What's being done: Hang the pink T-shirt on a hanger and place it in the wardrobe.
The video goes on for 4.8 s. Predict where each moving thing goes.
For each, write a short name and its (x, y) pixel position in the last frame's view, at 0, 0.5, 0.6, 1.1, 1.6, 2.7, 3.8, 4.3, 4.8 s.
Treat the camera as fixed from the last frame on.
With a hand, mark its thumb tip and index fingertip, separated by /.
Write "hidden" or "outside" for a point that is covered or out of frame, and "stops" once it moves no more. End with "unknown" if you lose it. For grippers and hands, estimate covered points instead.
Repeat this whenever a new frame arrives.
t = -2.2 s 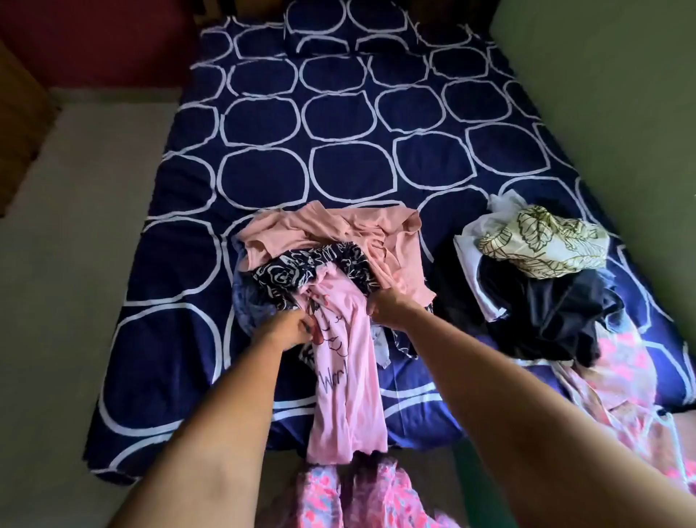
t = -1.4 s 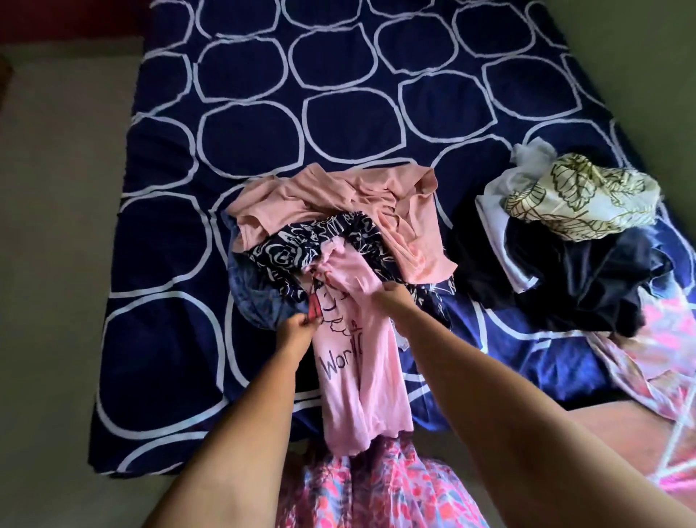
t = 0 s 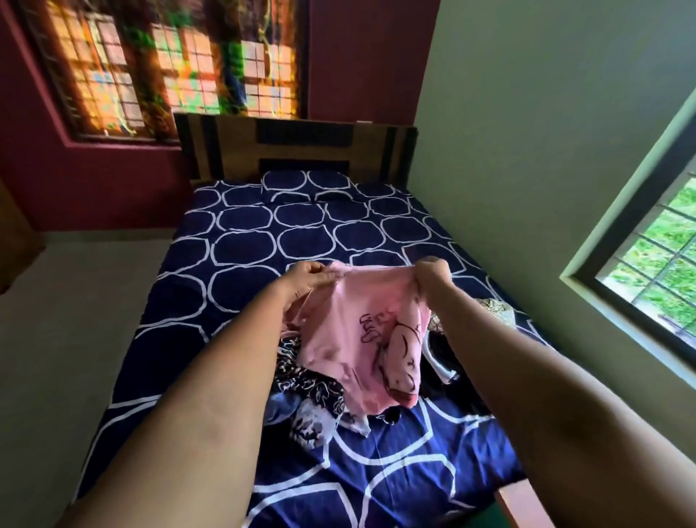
pink printed T-shirt: (364, 332) (406, 385) (425, 401) (515, 448) (583, 513) outside outside (380, 482) (348, 417)
left hand: (341, 277)/(334, 278) (414, 261)/(401, 261) (430, 266)/(415, 265) (454, 292)/(436, 293) (429, 339)/(418, 356) (324, 390)/(310, 404) (276, 487)/(267, 515) (279, 384)/(270, 387) (293, 356)/(278, 344)
right hand: (414, 272)/(407, 272) (369, 343)/(351, 331) (386, 350)/(359, 327) (464, 364)/(441, 358) (487, 321)/(477, 320) (524, 387)/(518, 369) (473, 440)/(473, 436) (441, 369)/(436, 373) (388, 346)/(388, 325)

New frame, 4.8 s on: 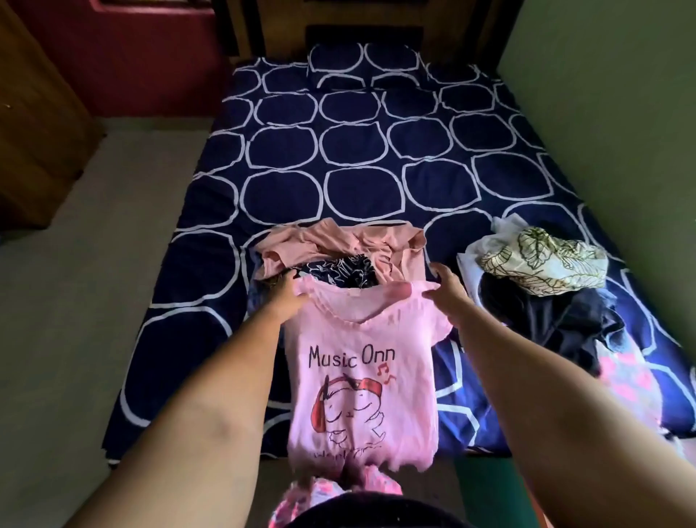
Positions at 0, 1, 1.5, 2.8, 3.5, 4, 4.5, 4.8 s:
pink printed T-shirt: (359, 376) (327, 311) stops
left hand: (310, 295)/(296, 278) (432, 351)/(440, 335) (588, 495)/(595, 470) (615, 499)/(618, 492) (600, 476)/(601, 470) (628, 442)/(629, 430) (573, 446)/(580, 430) (506, 457)/(509, 433)
right hand: (424, 297)/(429, 271) (518, 388)/(513, 364) outside outside outside outside outside outside/(689, 448)

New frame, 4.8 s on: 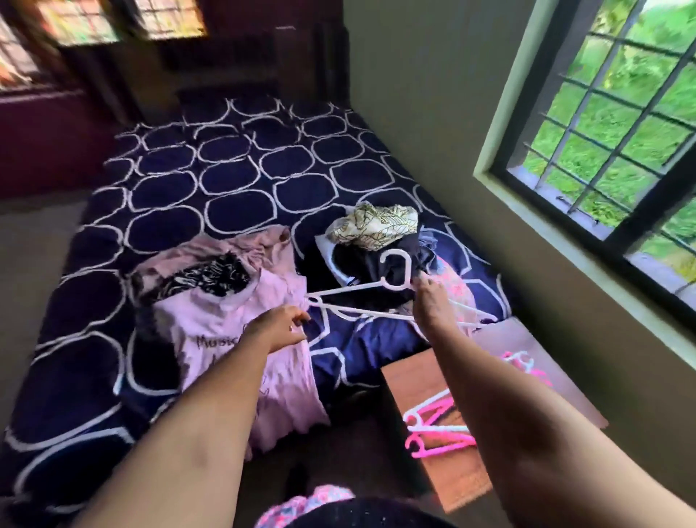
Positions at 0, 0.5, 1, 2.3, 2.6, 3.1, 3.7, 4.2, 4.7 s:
pink printed T-shirt: (239, 343) (239, 343) (286, 377) (288, 407) (287, 399) (287, 389) (273, 383) (244, 382) (236, 366)
white plastic hanger: (397, 303) (315, 300) (262, 280) (265, 280) (262, 280) (231, 283) (206, 289) (175, 282) (132, 272)
left hand: (305, 338)/(309, 324) (190, 341)/(188, 325) (157, 301)/(159, 306) (192, 286)/(192, 286) (195, 288)/(195, 286) (201, 273)/(200, 269) (179, 267)/(181, 262) (147, 251)/(152, 241) (97, 250)/(100, 242)
right hand: (421, 300)/(417, 295) (297, 278)/(300, 281) (256, 259)/(260, 260) (267, 262)/(272, 264) (261, 261)/(265, 262) (226, 265)/(227, 263) (198, 253)/(201, 260) (178, 278)/(181, 274) (226, 248)/(233, 245)

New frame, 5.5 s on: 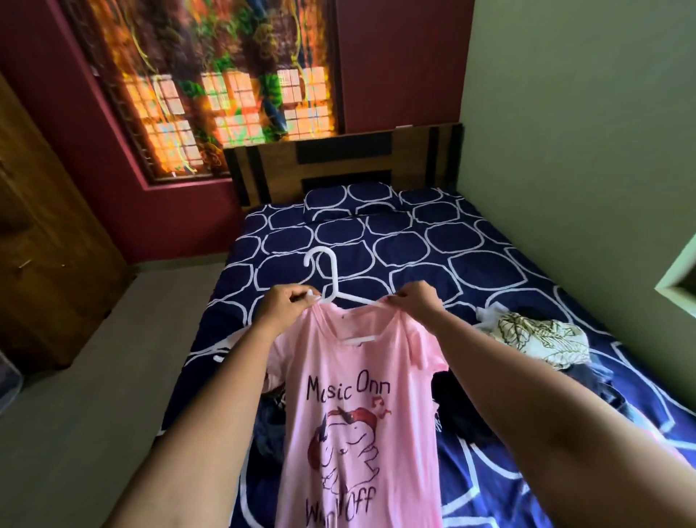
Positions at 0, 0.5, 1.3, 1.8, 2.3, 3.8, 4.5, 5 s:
pink printed T-shirt: (357, 419) (368, 304) (351, 276) (354, 278) (365, 264) (348, 258) (353, 260) (343, 260)
white plastic hanger: (332, 321) (340, 202) (346, 147) (344, 151) (369, 127) (368, 112) (350, 92) (332, 86)
left hand: (317, 293)/(320, 289) (323, 173)/(324, 173) (244, 125)/(246, 125) (291, 145)/(287, 149) (306, 138)/(289, 116) (281, 87)/(275, 79) (329, 328)/(352, 297) (401, 240)/(411, 192)
right hand: (382, 294)/(399, 304) (378, 167)/(374, 168) (433, 127)/(429, 118) (433, 129)/(428, 120) (460, 111)/(459, 102) (443, 110)/(439, 92) (435, 58)/(424, 52) (423, 49)/(412, 38)

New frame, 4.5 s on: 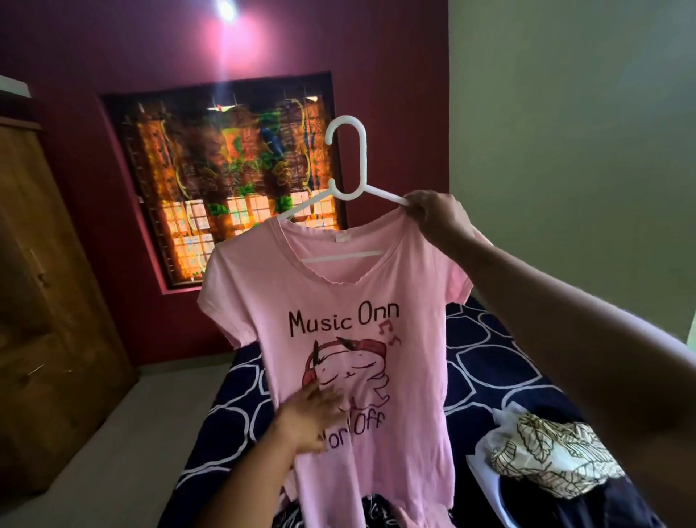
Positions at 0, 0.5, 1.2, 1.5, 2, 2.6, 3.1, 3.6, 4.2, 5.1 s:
pink printed T-shirt: (353, 365) (344, 366) (367, 374) (369, 379) (366, 412) (311, 456) outside outside outside outside
white plastic hanger: (346, 226) (331, 224) (352, 234) (350, 254) (328, 308) (239, 360) outside outside outside outside
left hand: (332, 438)/(355, 403) (397, 344)/(402, 301) (340, 403)/(349, 369) (313, 443)/(317, 430) (220, 406)/(215, 401) (122, 517)/(127, 494) outside unknown
right hand: (409, 203)/(400, 199) (398, 199)/(390, 191) (417, 208)/(406, 206) (408, 233)/(400, 231) (378, 279)/(369, 276) (287, 308)/(282, 307) outside outside outside outside

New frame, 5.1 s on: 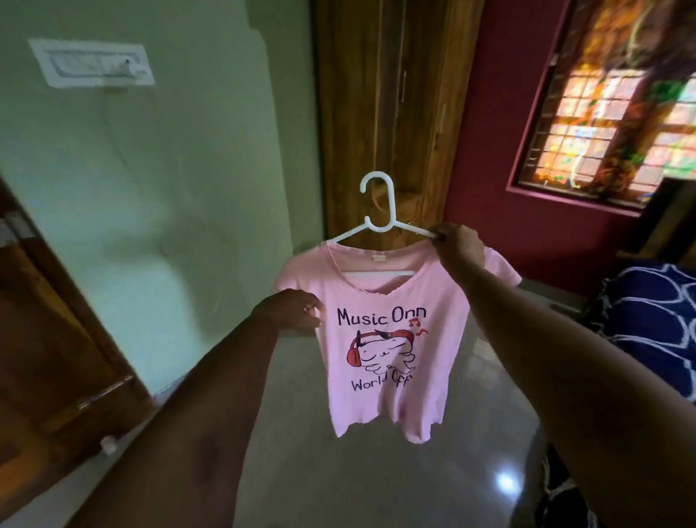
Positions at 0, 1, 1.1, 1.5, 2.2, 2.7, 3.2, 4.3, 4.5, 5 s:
pink printed T-shirt: (386, 337) (583, 281) (593, 271) (603, 236) (616, 208) (594, 180) (548, 167) (493, 153) (492, 158) (498, 168)
white plastic hanger: (380, 251) (606, 211) (619, 207) (627, 192) (627, 170) (595, 151) (539, 141) (482, 140) (481, 143) (481, 149)
left hand: (324, 324)/(327, 312) (550, 238)/(552, 235) (559, 234)/(562, 232) (574, 218)/(577, 218) (589, 186)/(591, 185) (564, 173)/(563, 172) (522, 162)/(521, 160) (488, 149)/(479, 141) (487, 151)/(478, 142) (487, 144)/(478, 142)
right hand: (438, 236)/(435, 233) (665, 205)/(662, 205) (674, 203)/(671, 203) (674, 190)/(673, 189) (667, 164)/(661, 163) (624, 146)/(620, 145) (560, 133)/(556, 135) (484, 131)/(478, 132) (480, 135)/(475, 135) (475, 142)/(469, 142)

